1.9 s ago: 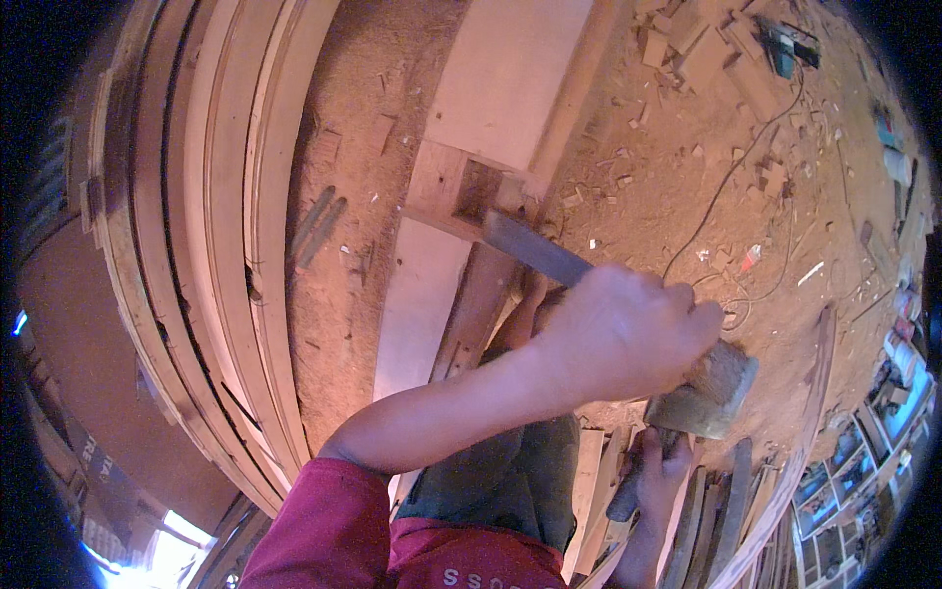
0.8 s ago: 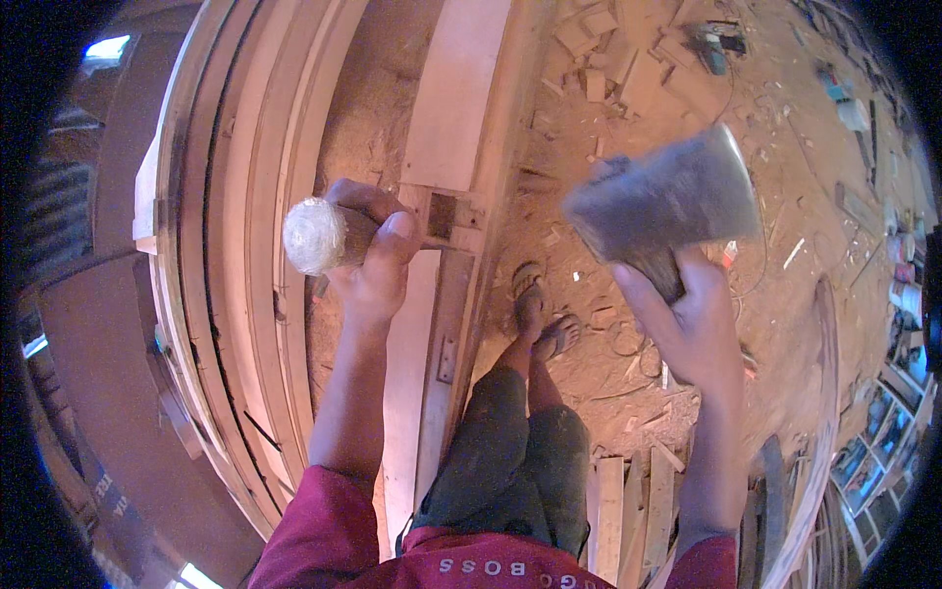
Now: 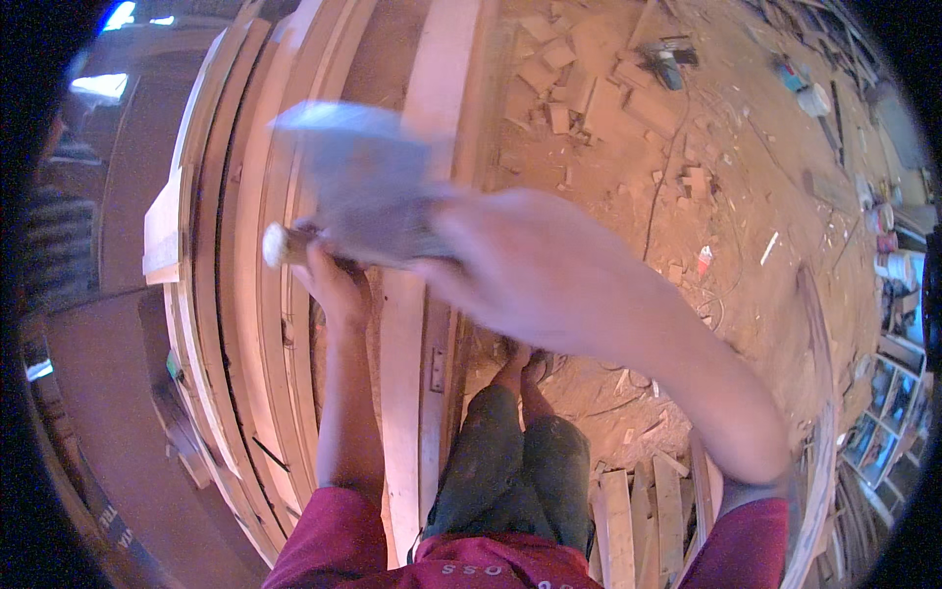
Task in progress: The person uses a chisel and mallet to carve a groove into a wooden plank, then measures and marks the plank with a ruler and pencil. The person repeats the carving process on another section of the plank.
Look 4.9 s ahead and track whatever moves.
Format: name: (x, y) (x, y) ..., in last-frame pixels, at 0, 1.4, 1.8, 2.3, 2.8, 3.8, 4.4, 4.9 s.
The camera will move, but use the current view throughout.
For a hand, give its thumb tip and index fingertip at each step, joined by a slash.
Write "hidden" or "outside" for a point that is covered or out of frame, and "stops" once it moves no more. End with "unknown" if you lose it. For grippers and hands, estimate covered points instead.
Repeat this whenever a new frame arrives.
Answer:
wood-handled chisel: (300, 246) (507, 292) (508, 289) (515, 289) (506, 286) (480, 280) (494, 281) (497, 288)
axe-headed metal mallet: (380, 206) (661, 348) (664, 347) (672, 345) (663, 337) (618, 329) (665, 343) (652, 355)
left hand: (322, 222)/(314, 215) (550, 314)/(545, 297) (552, 306)/(547, 290) (560, 310)/(556, 289) (548, 304)/(544, 288) (522, 308)/(521, 280) (531, 304)/(527, 285) (531, 312)/(529, 293)
right hand: (430, 262)/(455, 228) (631, 357)/(636, 373) (631, 360)/(634, 373) (636, 357)/(641, 370) (633, 350)/(640, 366) (593, 347)/(605, 355) (613, 354)/(622, 363) (608, 362)/(613, 370)

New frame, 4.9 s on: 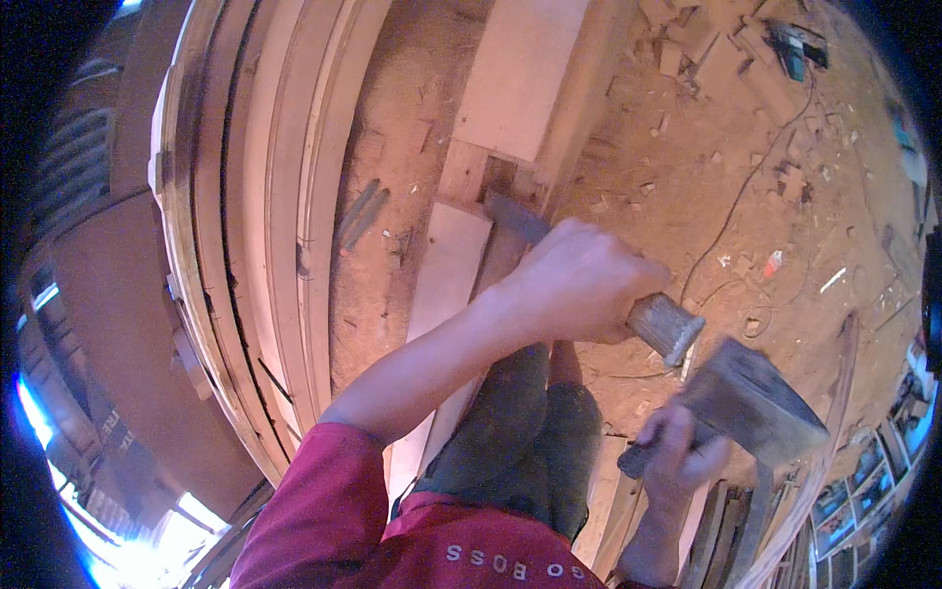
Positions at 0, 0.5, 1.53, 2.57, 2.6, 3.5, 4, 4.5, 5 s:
wood-handled chisel: (586, 268) (569, 253) (528, 240) (442, 161) (442, 161) (418, 177) (394, 294) (369, 328) (369, 328)
axe-headed metal mallet: (732, 415) (738, 409) (697, 410) (716, 425) (717, 425) (720, 405) (675, 192) (276, 95) (253, 83)
left hand: (621, 314)/(625, 290) (608, 305)/(611, 279) (563, 288)/(572, 260) (480, 174)/(448, 143) (479, 173)/(448, 144) (442, 188)/(415, 144) (408, 296)/(376, 271) (435, 416)/(408, 413) (517, 493)/(504, 498)
right hand: (685, 406)/(685, 410) (688, 402)/(688, 410) (649, 402)/(652, 406) (687, 420)/(684, 429) (688, 418)/(684, 427) (680, 404)/(681, 413) (634, 245)/(675, 238) (291, 100)/(286, 75) (274, 56)/(265, 35)

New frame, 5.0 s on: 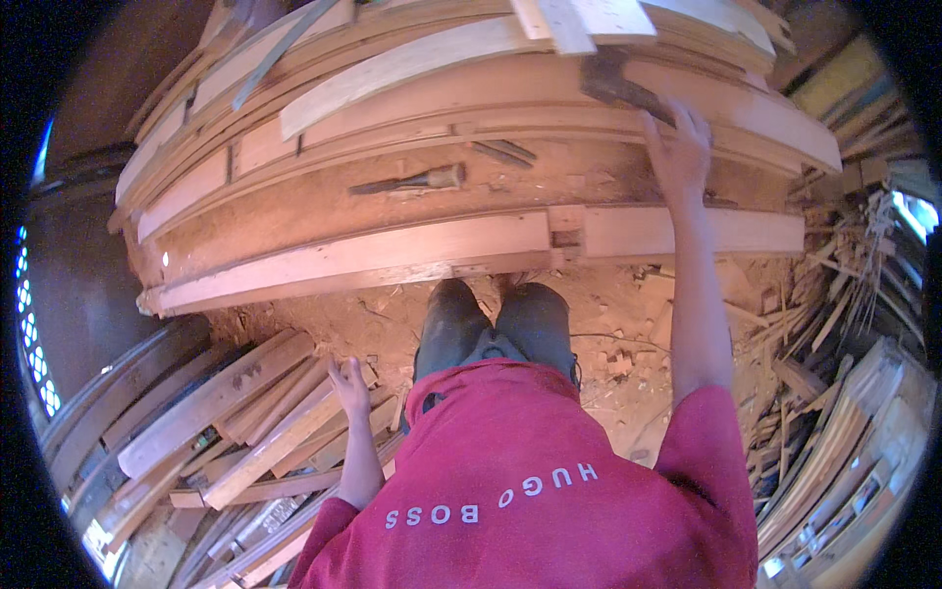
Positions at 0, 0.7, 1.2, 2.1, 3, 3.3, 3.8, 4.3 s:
wooden plank with square mortise: (474, 243) (439, 253) (444, 257) (385, 313) (417, 311) (379, 364) (265, 454) (230, 534)
left hand: (354, 360)/(331, 355) (273, 235)/(277, 260) (285, 235)/(301, 244) (242, 406)/(263, 369) (314, 471)/(314, 445) (347, 512)/(336, 485) (365, 534)/(348, 509) (366, 544)/(365, 519)
right hand: (647, 120)/(663, 105) (571, 261)/(588, 262) (549, 222)/(590, 261) (617, 378)/(615, 330) (209, 428)/(212, 361) (174, 494)/(168, 453) (209, 577)/(200, 557) outside

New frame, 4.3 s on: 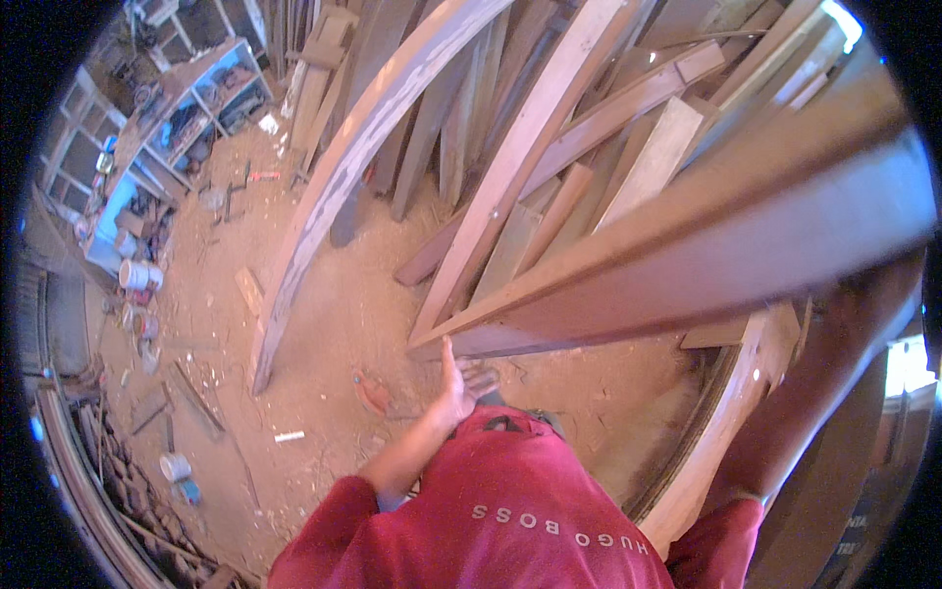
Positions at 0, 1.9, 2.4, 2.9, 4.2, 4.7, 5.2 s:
wooden plank with square mortise: (721, 243) (559, 64) hidden hidden hidden hidden hidden
dark pencil: outside outside outside outside (665, 584) (659, 553) (644, 538)
left hand: (449, 338)/(467, 351) (490, 232)/(453, 199) (498, 366)/(486, 352) (659, 407)/(651, 399) (662, 583)/(666, 582) (654, 552)/(656, 548) (642, 538)/(643, 532)
right hand: (897, 198)/(865, 180) (580, 36)/(618, 13) (576, 550)/(575, 555) (490, 553)/(488, 553) outside outside outside

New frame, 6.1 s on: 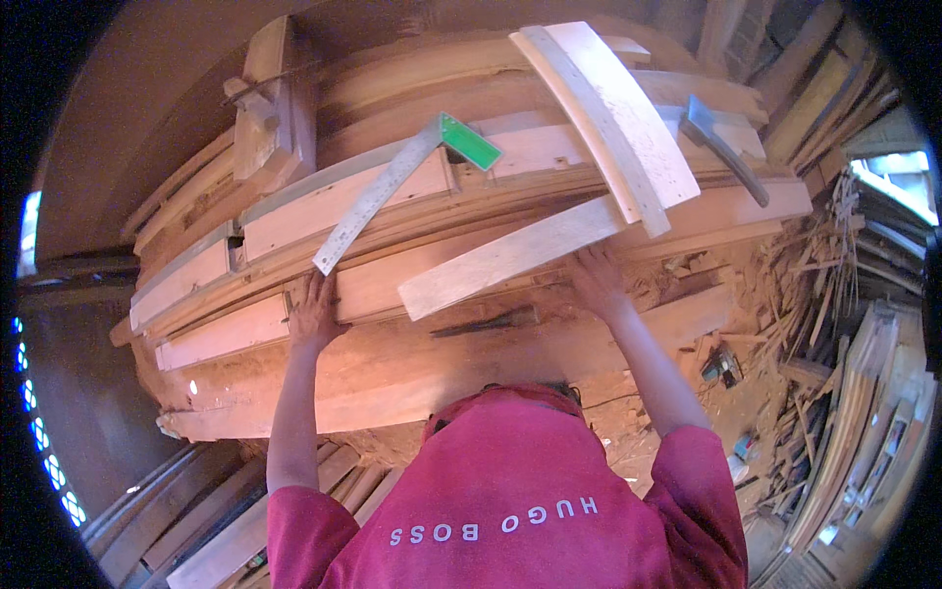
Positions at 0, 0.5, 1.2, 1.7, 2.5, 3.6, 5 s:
long wooden plank with marked notch: (456, 269) (411, 283) (474, 410) (488, 412) (494, 398) (410, 421) (410, 421)
steel try square with green handle: (395, 177) (395, 177) (395, 177) (395, 177) (395, 177) (395, 177) (293, 534)
dark pencil: hidden hidden hidden hidden hidden (324, 294) (288, 540)
left hand: (344, 328)/(330, 270) (348, 330)/(333, 279) (408, 454)/(394, 408) (415, 451)/(414, 408) (405, 434)/(390, 411) (335, 274)/(333, 277) (272, 545)/(270, 534)
right hand: (559, 285)/(567, 247) (565, 259)/(563, 227) (608, 395)/(596, 345) (612, 401)/(593, 355) (606, 383)/(591, 347) (732, 189)/(750, 173) (341, 523)/(323, 515)

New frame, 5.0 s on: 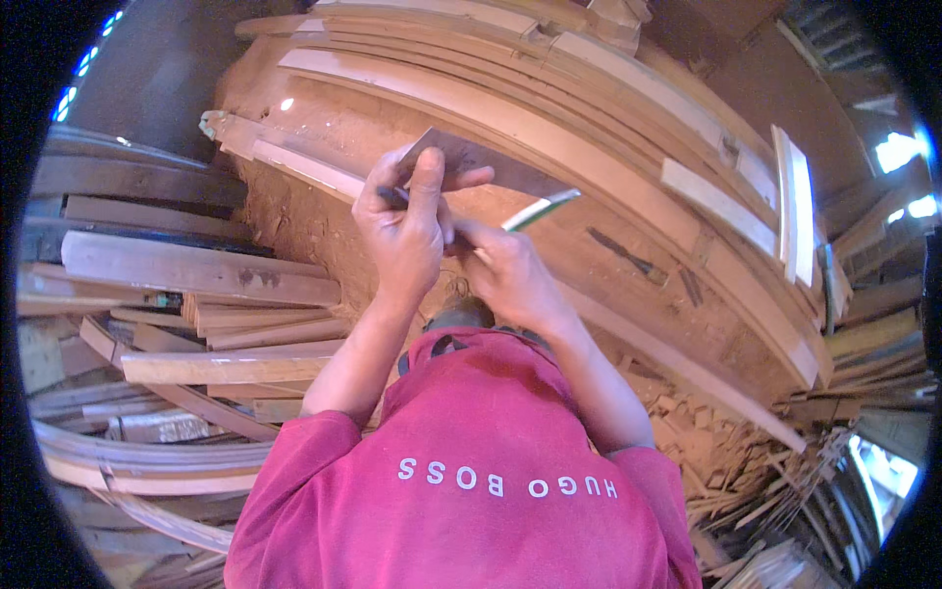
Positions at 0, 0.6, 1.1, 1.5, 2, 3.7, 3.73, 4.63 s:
steel try square with green handle: (497, 169) (276, 229) (296, 363) (310, 307) (336, 233) (445, 200) (446, 197) (466, 257)
dark pencil: (400, 200) (599, 369) (598, 355) (597, 339) (594, 308) (427, 274) (431, 274) (504, 283)
left hand: (434, 157)/(443, 150) (274, 185)/(281, 191) (351, 258)/(358, 257) (346, 268)/(348, 268) (380, 195)/(383, 191) (459, 157)/(460, 157) (454, 156)/(456, 156) (426, 240)/(422, 245)
right hand: (464, 254)/(453, 229) (586, 364)/(576, 351) (177, 287)/(180, 273) (138, 271)/(122, 244) (552, 336)/(573, 328) (416, 256)/(426, 257) (418, 257)/(427, 259) (509, 289)/(512, 267)

